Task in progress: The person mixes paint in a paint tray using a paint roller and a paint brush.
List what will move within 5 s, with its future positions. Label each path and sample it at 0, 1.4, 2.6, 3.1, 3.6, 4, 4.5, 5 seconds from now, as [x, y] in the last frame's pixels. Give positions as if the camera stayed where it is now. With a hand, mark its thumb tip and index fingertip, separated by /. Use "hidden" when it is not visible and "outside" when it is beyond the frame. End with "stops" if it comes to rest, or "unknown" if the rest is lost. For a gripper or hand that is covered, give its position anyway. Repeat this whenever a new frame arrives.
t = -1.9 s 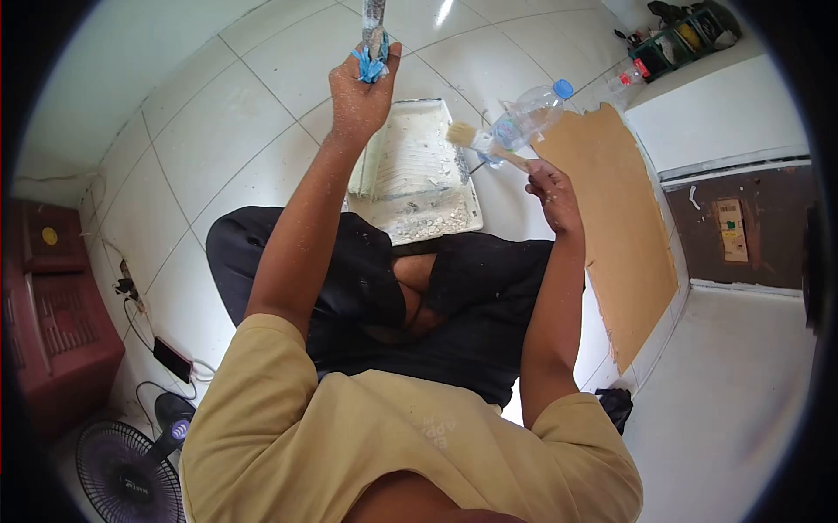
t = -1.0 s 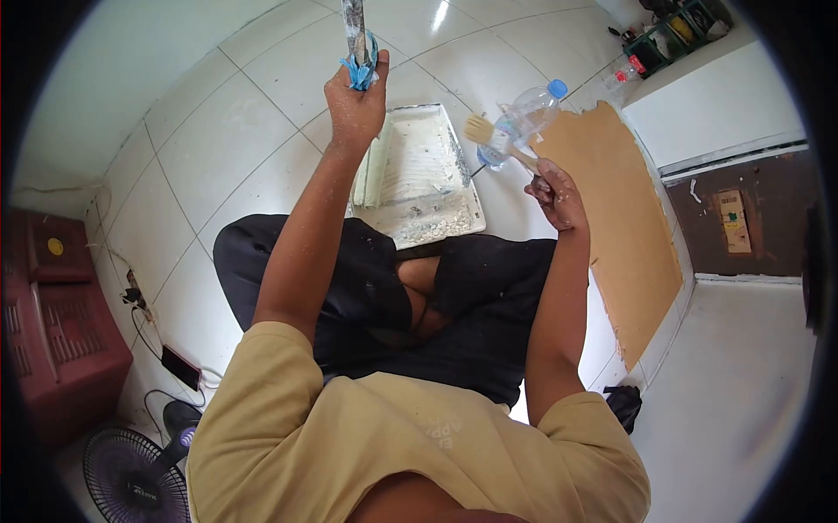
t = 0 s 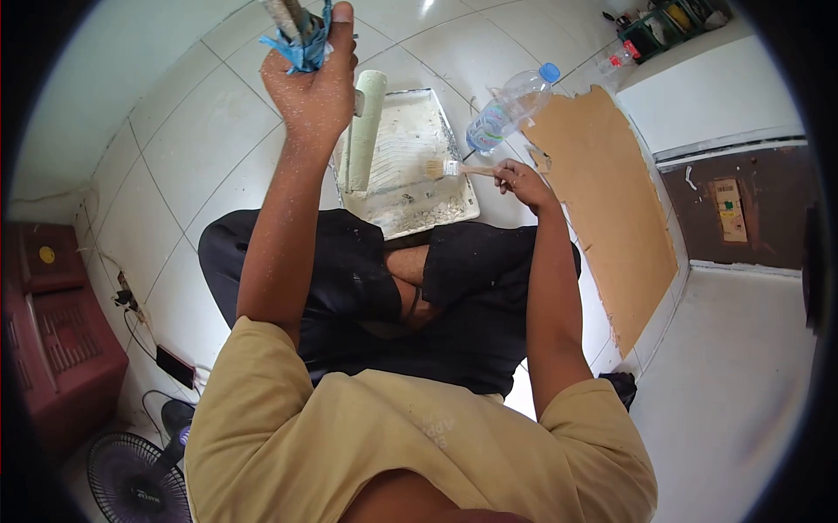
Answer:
paint roller on a long pole with blue wrapping: [306, 47] [315, 51] [305, 48] [294, 53] [319, 51] [314, 52] [325, 52] [315, 53]
wooden-handled paint brush: [461, 169] [473, 137] [466, 152] [472, 162] [459, 172] [458, 176] [455, 134] [458, 155]
left hand: [349, 11]/[334, 48] [341, 36]/[332, 64] [333, 22]/[312, 46] [320, 17]/[314, 42] [345, 33]/[340, 59] [335, 32]/[330, 59] [348, 34]/[340, 60] [343, 34]/[336, 56]
right hand: [493, 170]/[494, 178] [511, 148]/[501, 150] [505, 148]/[497, 150] [503, 155]/[502, 148] [494, 169]/[492, 157] [477, 169]/[482, 142] [493, 147]/[487, 140] [481, 158]/[482, 181]

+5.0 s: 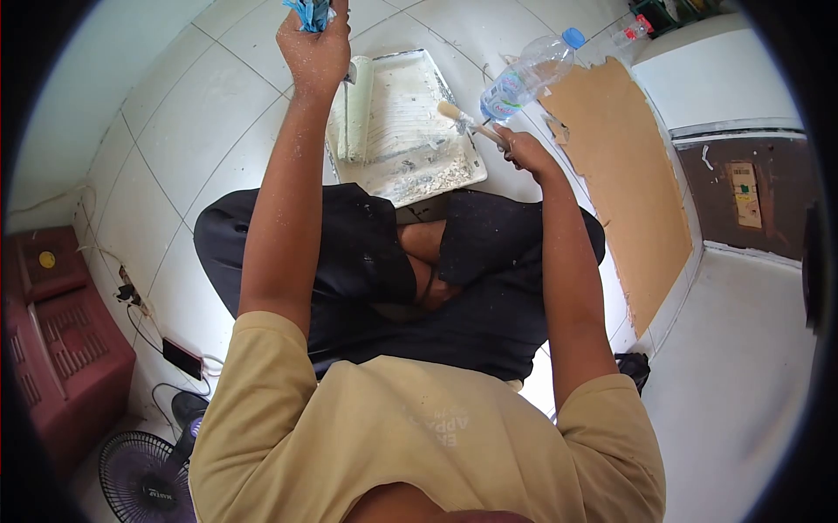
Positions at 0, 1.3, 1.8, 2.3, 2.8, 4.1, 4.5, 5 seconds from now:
paint roller on a long pole with blue wrapping: [312, 14] [328, 17] [342, 26] [302, 20] outside [286, 19] [275, 22] outside
wooden-handled paint brush: [473, 124] [489, 129] [471, 133] [476, 114] [487, 116] [472, 108] [472, 141] [454, 115]
left hand: outside/[336, 16] outside/[351, 21] outside/[362, 20] outside/[322, 18] outside/[374, 4] outside/[308, 25] outside/[299, 23] outside/[333, 13]
right hand: [498, 127]/[499, 152] [490, 124]/[496, 116] [483, 117]/[486, 112] [509, 106]/[506, 107] [511, 122]/[505, 126] [502, 122]/[491, 130] [498, 141]/[508, 152] [495, 121]/[486, 123]

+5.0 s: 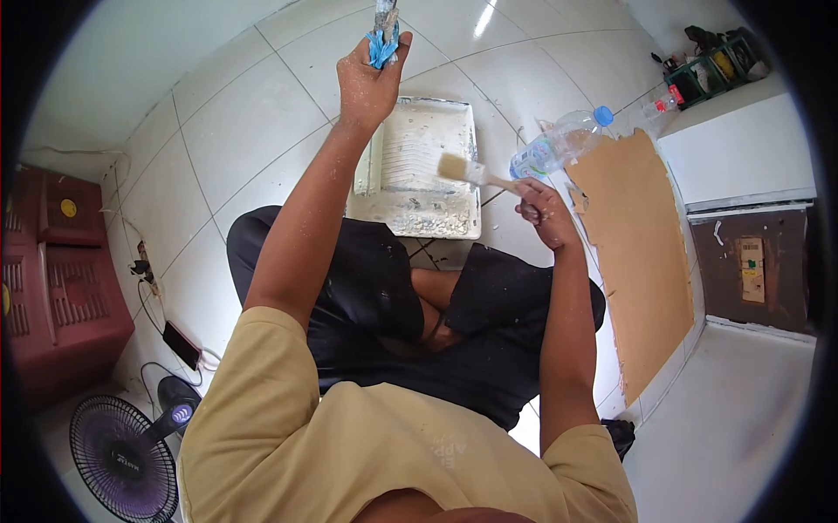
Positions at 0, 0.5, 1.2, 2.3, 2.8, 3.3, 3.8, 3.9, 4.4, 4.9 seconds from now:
paint roller on a long pole with blue wrapping: [382, 47] [370, 45] [372, 46] [369, 52] [364, 55] [363, 58] [373, 144] [367, 148] [362, 63] [373, 55]
wooden-handled paint brush: [484, 177] [492, 194] [488, 171] [492, 192] [493, 176] [485, 197] [491, 177] [532, 155] [488, 181] [509, 217]
left hand: [409, 42]/[395, 64] [397, 38]/[386, 62] [402, 40]/[384, 67] [396, 42]/[386, 67] [386, 38]/[376, 60] [386, 38]/[376, 61] [374, 9]/[373, 37] [368, 13]/[365, 40] [386, 40]/[380, 70] [394, 44]/[384, 62]
right hand: [521, 188]/[512, 188] [501, 189]/[499, 180] [525, 173]/[513, 170] [525, 200]/[521, 205] [533, 181]/[524, 178] [513, 210]/[510, 220] [527, 193]/[521, 196] [534, 184]/[525, 187] [513, 198]/[511, 204] [518, 230]/[524, 224]

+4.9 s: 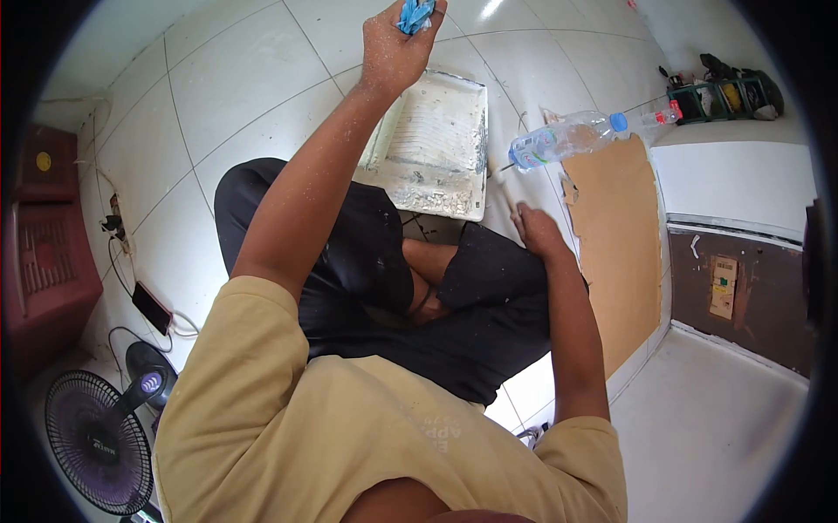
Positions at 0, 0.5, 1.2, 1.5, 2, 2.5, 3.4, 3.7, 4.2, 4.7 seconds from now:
paint roller on a long pole with blue wrapping: [415, 16] [424, 19] [451, 21] [448, 20] [439, 10] [466, 15] [474, 23] [461, 27] [454, 10] [484, 33]
wooden-handled paint brush: [505, 199] [484, 171] [498, 181] [475, 172] [487, 178] [480, 165] [490, 171] [501, 192] [523, 170] [507, 225]
left hand: [441, 10]/[423, 25] [440, 7]/[432, 14] [460, 25]/[448, 15] [458, 31]/[448, 19] [448, 6]/[438, 2] [469, 25]/[460, 13] [470, 28]/[462, 19] [467, 23]/[458, 16] [483, 17]/[462, 33] [499, 43]/[476, 55]
right hand: [514, 212]/[519, 207] [506, 202]/[507, 198] [518, 201]/[522, 193] [521, 184]/[521, 158] [519, 178]/[517, 167] [518, 170]/[512, 151] [538, 183]/[536, 159] [530, 197]/[531, 177] [548, 191]/[542, 177] [515, 241]/[516, 216]

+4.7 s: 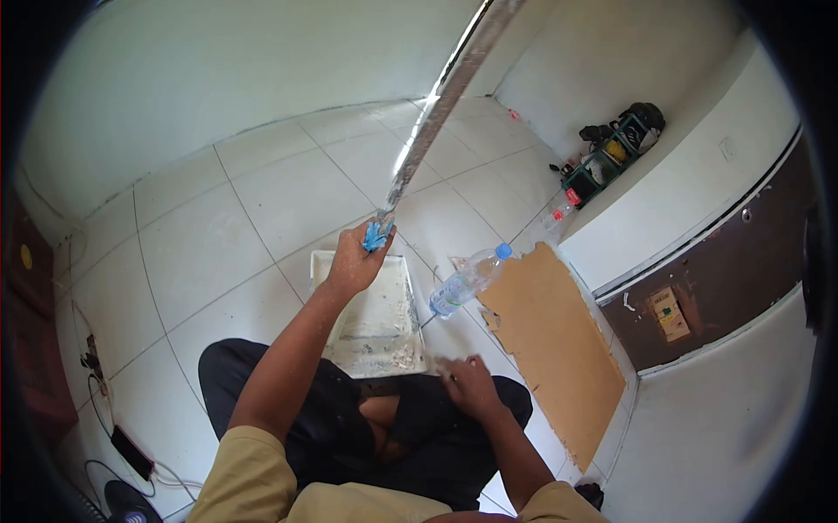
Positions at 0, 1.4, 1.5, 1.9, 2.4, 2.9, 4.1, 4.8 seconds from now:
paint roller on a long pole with blue wrapping: [381, 225] [332, 219] [332, 226] [340, 210] [354, 216] [343, 212] [340, 212] [346, 209]
wooden-handled paint brush: [433, 365] [431, 322] [443, 307] [445, 359] [412, 357] [437, 332] [421, 339] [389, 334]
left hand: [393, 230]/[379, 244] [363, 203]/[350, 222] [356, 215]/[349, 235] [360, 206]/[353, 224] [371, 215]/[366, 224] [365, 208]/[355, 227] [356, 203]/[348, 216] [352, 207]/[349, 203]
right hand: [444, 375]/[439, 356] [453, 331]/[450, 330] [467, 320]/[467, 311] [455, 367]/[453, 356] [448, 359]/[441, 355] [468, 345]/[466, 335] [439, 369]/[442, 362] [429, 325]/[419, 306]

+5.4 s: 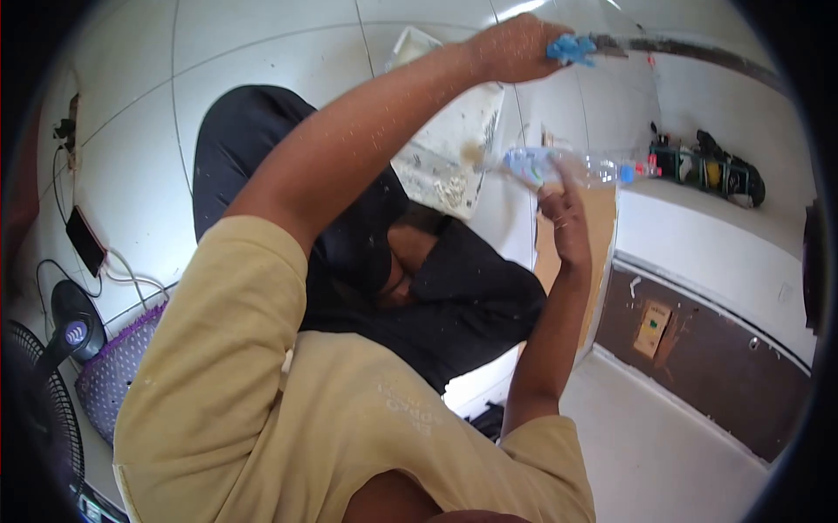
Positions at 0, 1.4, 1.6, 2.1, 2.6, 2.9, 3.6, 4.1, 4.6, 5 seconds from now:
paint roller on a long pole with blue wrapping: [576, 50] outside [576, 2] [554, 45] [534, 9] [563, 32] [572, 27] [562, 44] [545, 24] [539, 12]
wooden-handled paint brush: [500, 167] [520, 194] [558, 188] [499, 213] [505, 206] [504, 196] [488, 210] [496, 204] [501, 193] [519, 187]
left hand: [568, 62]/[562, 50] [628, 21]/[600, 31] [607, 21]/[580, 33] [581, 51]/[553, 58] [558, 23]/[527, 32] [586, 46]/[556, 50] [593, 41]/[574, 43] [582, 57]/[552, 59] [566, 38]/[539, 38] [570, 26]/[533, 33]
right hand: [543, 191]/[551, 161] [521, 242]/[509, 226] [549, 241]/[543, 224] [506, 257]/[511, 235] [528, 234]/[547, 210] [520, 231]/[522, 213] [504, 250]/[520, 228] [485, 255]/[489, 238] [523, 223]/[524, 210] [520, 236]/[507, 215]

